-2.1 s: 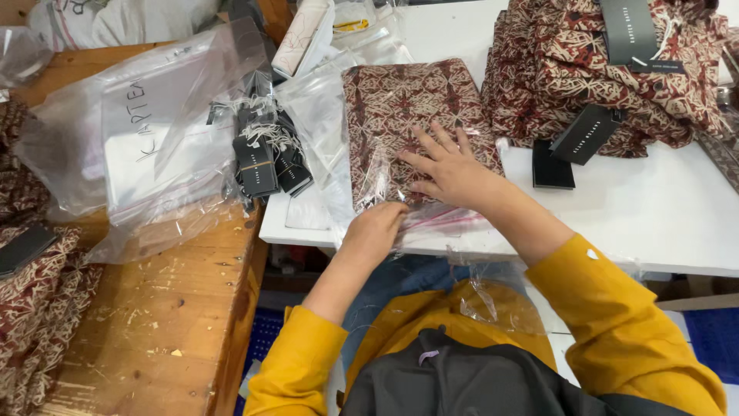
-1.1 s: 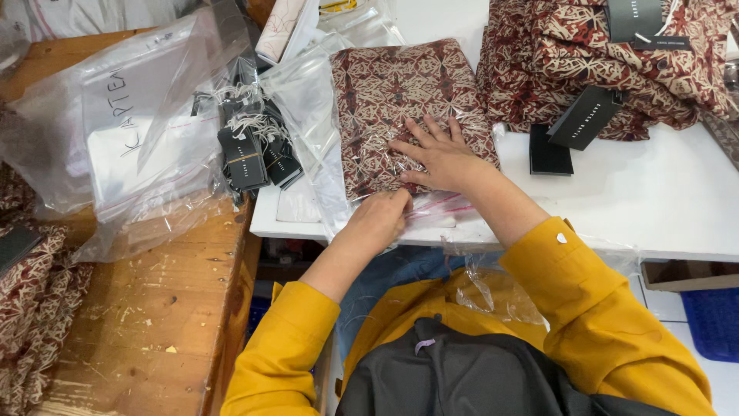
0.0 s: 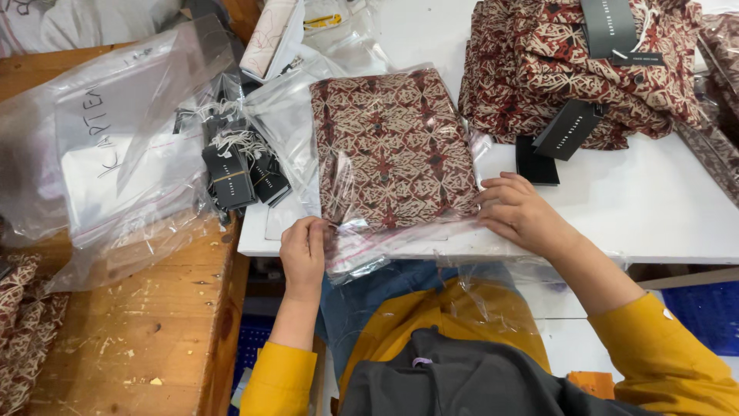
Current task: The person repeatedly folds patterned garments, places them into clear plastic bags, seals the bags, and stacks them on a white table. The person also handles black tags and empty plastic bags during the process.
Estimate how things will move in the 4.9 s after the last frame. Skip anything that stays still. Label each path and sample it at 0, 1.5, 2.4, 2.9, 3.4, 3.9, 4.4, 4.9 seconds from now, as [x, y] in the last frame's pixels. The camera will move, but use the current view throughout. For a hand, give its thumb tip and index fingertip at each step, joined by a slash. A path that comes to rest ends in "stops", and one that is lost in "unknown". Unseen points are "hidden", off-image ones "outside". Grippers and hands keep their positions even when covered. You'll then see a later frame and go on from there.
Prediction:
red batik shirt packed in a clear bag: [395, 150] hidden outside stops
folded red batik shirt with black tag: [610, 58] [610, 58] outside [575, 182] [436, 190] [436, 194] [409, 178] [273, 252]
clear plastic bag with pink seal strip: hidden [371, 139] [371, 139] [371, 139] [371, 139] [371, 139] [371, 139] [371, 175]
left hand: [321, 224]/[322, 222] [394, 294]/[392, 288] [607, 39]/[643, 10] [489, 242]/[523, 207] [361, 234]/[359, 215] [363, 202]/[356, 196] [416, 233]/[401, 215] [279, 297]/[270, 279]

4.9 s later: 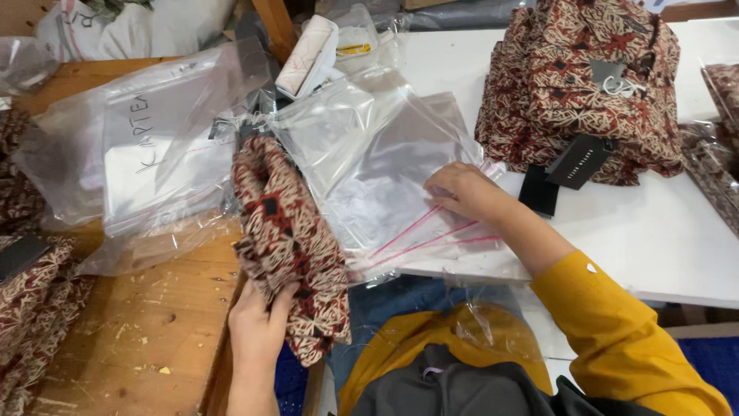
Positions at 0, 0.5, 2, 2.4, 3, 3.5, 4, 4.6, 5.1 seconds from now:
folded red batik shirt with black tag: [291, 245] [346, 287] [482, 301] [447, 326] [382, 212] [405, 222] [421, 281] [415, 274] [405, 169]
clear plastic bag with pink seal strip: [387, 185] [396, 185] [384, 200] [395, 209] [386, 172] [398, 170] [405, 200] [408, 198] [401, 171]
left hand: [292, 287]/[285, 270] [302, 346]/[303, 330] [411, 322]/[414, 311] [364, 363]/[370, 352] [357, 248]/[356, 238] [336, 243]/[323, 220] [335, 304]/[332, 289] [338, 292]/[337, 283] [242, 168]/[247, 157]
right hand: [433, 200]/[431, 193] [428, 183]/[427, 179] [426, 191]/[424, 168] [457, 153]/[455, 141] [393, 252]/[369, 224] [469, 238]/[472, 208] [495, 277]/[493, 243] [472, 266]/[466, 257] [580, 124]/[551, 51]

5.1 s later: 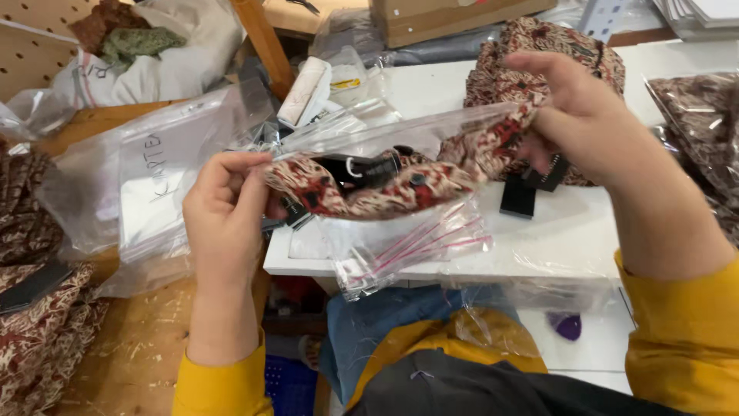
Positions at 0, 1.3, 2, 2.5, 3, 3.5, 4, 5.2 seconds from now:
folded red batik shirt with black tag: [398, 179] [379, 170] [389, 168] [392, 170] [393, 170] [388, 171] [384, 173] [381, 194]
clear plastic bag with pink seal strip: [398, 168] [382, 170] [392, 168] [395, 170] [395, 170] [391, 171] [387, 173] [384, 193]
left hand: [266, 174]/[270, 165] [391, 263]/[388, 259] [387, 259]/[393, 252] [391, 265]/[397, 254] [392, 269]/[399, 252] [387, 260]/[391, 255] [333, 275]/[344, 260] [321, 249]/[305, 242]
right hand: [537, 122]/[507, 68] [389, 236]/[372, 204] [387, 233]/[371, 201] [389, 234]/[372, 201] [389, 234]/[373, 201] [388, 234]/[371, 201] [406, 245]/[394, 215] [443, 236]/[455, 230]

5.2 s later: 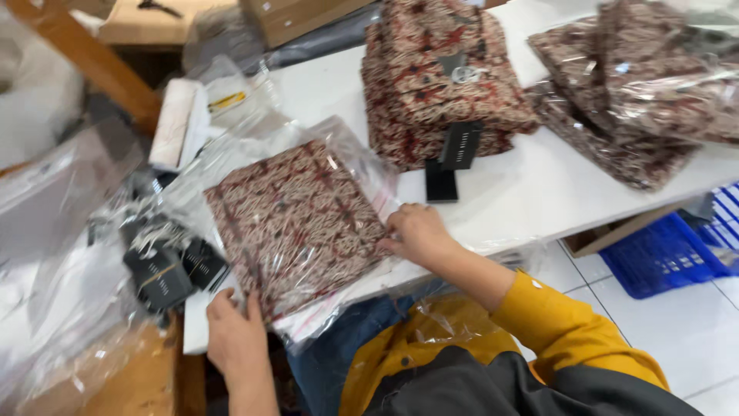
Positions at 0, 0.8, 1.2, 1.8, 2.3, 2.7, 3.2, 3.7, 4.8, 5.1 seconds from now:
folded red batik shirt with black tag: [298, 228] outside outside [589, 77] [589, 77] [589, 77] [589, 77] [589, 77] hidden hidden
clear plastic bag with pink seal strip: [301, 225] outside outside [589, 77] [589, 77] [589, 77] [589, 77] [589, 77] hidden hidden
folded red batik shirt with black tag: [453, 60] [453, 60] [473, 55] [505, 125] [398, 196] [351, 227] [348, 225] [324, 225] [350, 323] [392, 317]
clear plastic bag with pink seal strip: hidden [295, 210] [295, 210] [295, 210] [295, 210] [295, 210] [295, 210] [295, 210] [323, 213] [303, 238]
left hand: [254, 296]/[231, 294] [245, 267]/[228, 258] [451, 131]/[473, 88] [454, 182]/[485, 141] [333, 260]/[297, 229] [324, 275]/[315, 251] [341, 271]/[331, 252] [325, 279]/[314, 274] [313, 412]/[312, 398] [334, 401]/[340, 391]
right hand: [383, 244]/[394, 233] outside [612, 79]/[614, 69] [518, 119]/[478, 112] [438, 181]/[399, 195] [426, 258]/[410, 235] [408, 255]/[401, 228] [374, 319]/[356, 313] [348, 191]/[351, 185] [312, 184]/[303, 155]

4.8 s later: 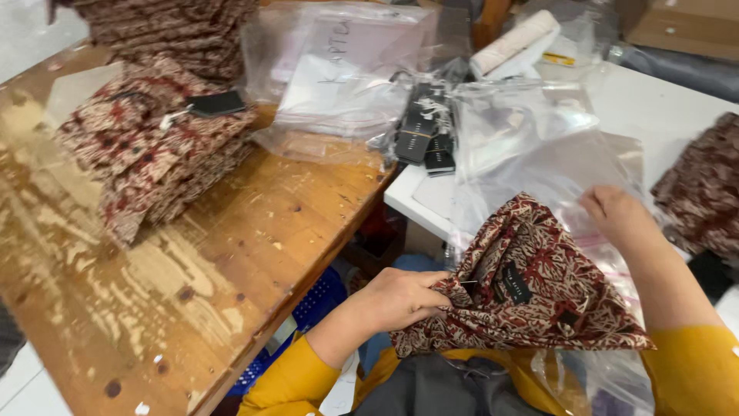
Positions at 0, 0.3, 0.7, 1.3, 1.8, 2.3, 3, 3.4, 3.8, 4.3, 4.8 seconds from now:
folded red batik shirt with black tag: [514, 289] [593, 315] [652, 343] [629, 356] [614, 286] [570, 251] [570, 213] [560, 216] [638, 204] outside [576, 192]
clear plastic bag with pink seal strip: [543, 196] [538, 198] [560, 208] [559, 217] [564, 185] [589, 182] [547, 176] [539, 190] [575, 189] [614, 167] [534, 225]
left hand: [436, 314]/[444, 306] [464, 323]/[474, 321] [548, 311]/[543, 308] [515, 327]/[514, 326] [457, 292]/[465, 280] [490, 258]/[484, 248] [453, 245]/[446, 208] [438, 229]/[436, 213] [456, 136]/[456, 135] [443, 145]/[455, 138] [505, 255]/[514, 226]
right hand: [579, 198]/[584, 196] [587, 165]/[603, 137] [577, 216]/[561, 169] [645, 145]/[650, 142] [622, 192]/[620, 171] [572, 222]/[559, 189] [598, 273]/[604, 254] [582, 285]/[600, 265] [699, 200]/[684, 200] outside [547, 259]/[557, 224]

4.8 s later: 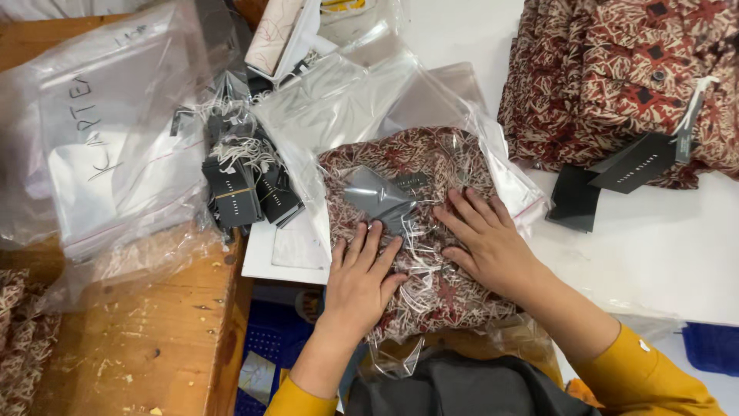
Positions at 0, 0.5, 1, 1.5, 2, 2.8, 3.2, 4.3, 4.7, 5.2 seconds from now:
folded red batik shirt with black tag: [416, 229] [409, 226] [419, 230] [413, 227] [434, 218] [420, 191] [414, 165] [402, 200] [411, 178] [409, 172]
clear plastic bag with pink seal strip: [416, 229] [409, 226] [419, 230] [413, 227] [434, 218] [420, 188] [414, 165] [402, 200] [411, 178] [409, 172]
left hand: [403, 276]/[397, 239] [397, 279]/[389, 246] [358, 337]/[347, 317] [325, 327]/[305, 312] [368, 313]/[363, 292] [413, 305]/[415, 295] [417, 284]/[416, 275] [425, 358]/[428, 355] [412, 331]/[426, 305] [412, 308]/[421, 298]
right hand: [447, 253]/[440, 210] [445, 255]/[435, 211] [420, 332]/[405, 299] [371, 306]/[369, 295] [357, 260]/[355, 242] [430, 275]/[409, 237] [435, 248]/[400, 215] [416, 256]/[395, 231] [403, 252]/[384, 212] [400, 245]/[382, 204]

